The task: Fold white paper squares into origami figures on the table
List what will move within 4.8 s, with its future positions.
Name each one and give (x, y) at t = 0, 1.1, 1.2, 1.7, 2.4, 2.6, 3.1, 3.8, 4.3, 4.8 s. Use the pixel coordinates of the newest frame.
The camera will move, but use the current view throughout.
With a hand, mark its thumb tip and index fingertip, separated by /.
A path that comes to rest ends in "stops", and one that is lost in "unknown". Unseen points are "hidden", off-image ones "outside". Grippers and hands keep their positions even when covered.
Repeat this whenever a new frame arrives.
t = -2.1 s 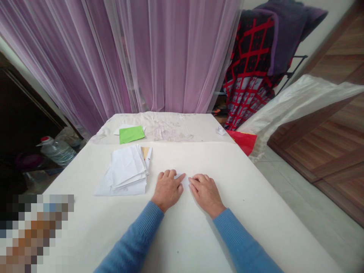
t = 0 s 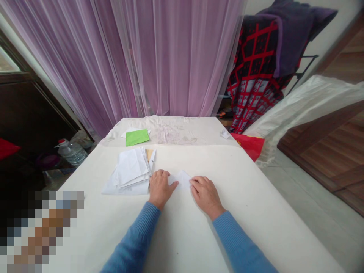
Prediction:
left hand: (176, 182)/(169, 177) (174, 180)/(173, 177) (173, 180)/(174, 179) (175, 180)/(175, 181) (180, 187)/(178, 178) (178, 188)/(177, 179) (173, 191)/(172, 183) (183, 195)/(177, 178) (185, 192)/(179, 179) (182, 191)/(178, 178)
right hand: (193, 186)/(188, 184) (193, 185)/(189, 184) (193, 185)/(188, 183) (193, 185)/(189, 183) (194, 186)/(188, 183) (194, 185)/(188, 182) (194, 186)/(188, 183) (192, 190)/(190, 183) (189, 191)/(189, 183) (189, 193)/(190, 183)

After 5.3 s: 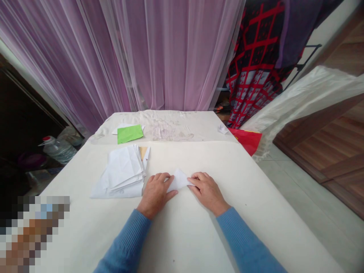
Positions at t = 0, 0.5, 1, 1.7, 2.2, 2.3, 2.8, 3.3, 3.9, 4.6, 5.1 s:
left hand: (176, 191)/(174, 178) (167, 180)/(166, 183) (167, 179)/(165, 182) (166, 178)/(165, 180) (165, 180)/(170, 179) (168, 180)/(170, 179) (176, 181)/(170, 178) (174, 181)/(169, 178) (169, 179)/(169, 178) (170, 179)/(169, 178) (164, 179)/(169, 178)
right hand: (190, 184)/(186, 183) (191, 178)/(189, 182) (191, 177)/(194, 182) (193, 178)/(192, 177) (194, 180)/(189, 180) (192, 180)/(189, 179) (183, 181)/(188, 179) (188, 180)/(189, 179) (193, 180)/(190, 179) (189, 180)/(191, 180) (195, 179)/(194, 177)

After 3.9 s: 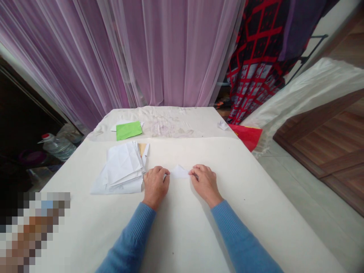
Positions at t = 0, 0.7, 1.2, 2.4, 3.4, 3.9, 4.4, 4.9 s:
left hand: (168, 175)/(169, 174) (170, 175)/(168, 175) (163, 175)/(168, 174) (170, 178)/(170, 175) (179, 185)/(185, 181) (181, 188)/(186, 184) stops

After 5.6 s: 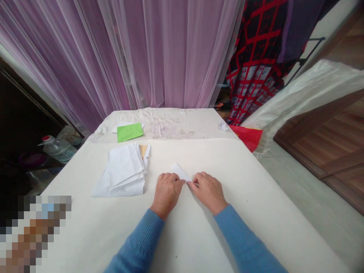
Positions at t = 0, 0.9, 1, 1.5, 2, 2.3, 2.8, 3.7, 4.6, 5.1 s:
folded white origami paper: (181, 174) (187, 174) (188, 174) (190, 174) (190, 174) (190, 174) (189, 175) stops
right hand: (191, 181)/(195, 184) (193, 187)/(192, 193) (192, 186)/(192, 192) (196, 169)/(195, 166) (200, 177)/(199, 171) (200, 175)/(200, 171) (200, 175)/(198, 174) (203, 172)/(201, 175) (201, 178)/(196, 177) (200, 180)/(194, 177)

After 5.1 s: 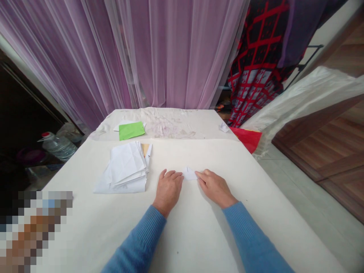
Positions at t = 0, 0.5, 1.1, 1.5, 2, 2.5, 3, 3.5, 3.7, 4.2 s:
folded white origami paper: (189, 174) (191, 175) (190, 174) (190, 175) (190, 177) (190, 177) (190, 177) (185, 182) (184, 182) (183, 176)
left hand: (181, 180)/(185, 179) (182, 181)/(185, 179) (182, 182)/(185, 179) (182, 182)/(186, 180) (178, 184)/(181, 182) (173, 182)/(175, 181) (170, 183)/(173, 183) (172, 181)/(174, 178) (173, 181)/(174, 177) (176, 179)/(175, 178)
right hand: (201, 179)/(195, 176) (200, 183)/(196, 177) (200, 185)/(196, 175) (196, 184)/(195, 172) (202, 187)/(199, 177) (198, 189)/(194, 179) (196, 187)/(191, 179) (194, 186)/(191, 179) (192, 184)/(188, 178) (188, 182)/(184, 178)

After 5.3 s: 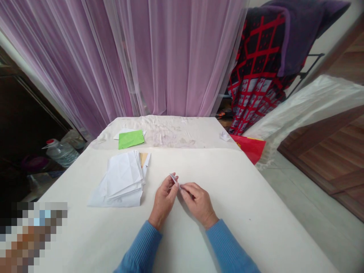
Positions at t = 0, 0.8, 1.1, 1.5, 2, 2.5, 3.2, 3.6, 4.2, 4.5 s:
folded white origami paper: (177, 183) (180, 186) (182, 186) (184, 189) (186, 191) stops
left hand: (178, 183)/(176, 175) (181, 187)/(179, 177) (180, 189)/(180, 176) (178, 192)/(182, 178) (176, 191)/(179, 183) (174, 192)/(179, 185) (175, 189)/(178, 186) (181, 193)/(182, 188) (183, 196)/(184, 188) (185, 198)/(183, 188)
right hand: (183, 190)/(178, 188) (184, 189)/(179, 187) (187, 188)/(180, 183) (189, 187)/(182, 184) (195, 188)/(187, 182) (194, 189)/(183, 184) (193, 192)/(183, 189) (196, 193)/(186, 190) (192, 193)/(186, 189) (191, 193)/(186, 188)

